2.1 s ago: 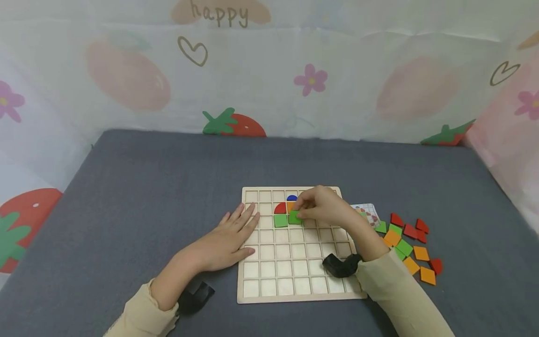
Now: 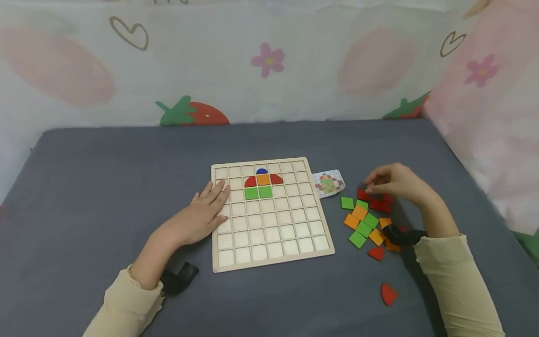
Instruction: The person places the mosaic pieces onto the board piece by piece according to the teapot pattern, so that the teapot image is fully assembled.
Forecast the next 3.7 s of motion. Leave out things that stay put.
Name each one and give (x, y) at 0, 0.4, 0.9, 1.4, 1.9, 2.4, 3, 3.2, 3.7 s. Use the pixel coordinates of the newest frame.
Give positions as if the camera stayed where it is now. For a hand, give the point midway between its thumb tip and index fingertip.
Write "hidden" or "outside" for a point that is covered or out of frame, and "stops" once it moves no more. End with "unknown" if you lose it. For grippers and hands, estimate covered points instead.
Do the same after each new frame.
green square tile: (347, 203) (347, 203) (347, 203) (347, 203) (347, 203) (350, 205) (352, 200) (353, 195) (323, 187)
right hand: (355, 186) (364, 192) (352, 195) (341, 200) (341, 203) (343, 204) (345, 198) (344, 193) (317, 185)

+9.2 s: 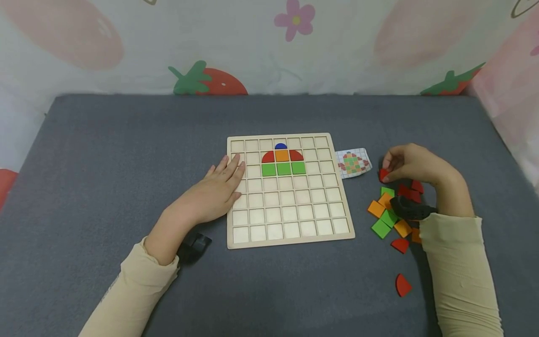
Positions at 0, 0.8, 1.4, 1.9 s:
red quarter-circle tile: (384, 175) (384, 160) (379, 152) hidden
right hand: (373, 175) (376, 161) (367, 152) unknown

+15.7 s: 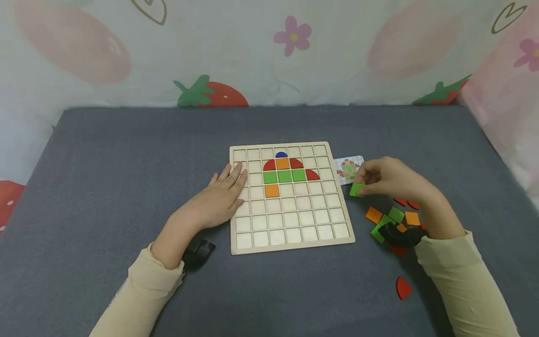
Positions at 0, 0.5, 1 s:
green square tile: (356, 190) (339, 187) hidden
right hand: (347, 189) (330, 187) unknown

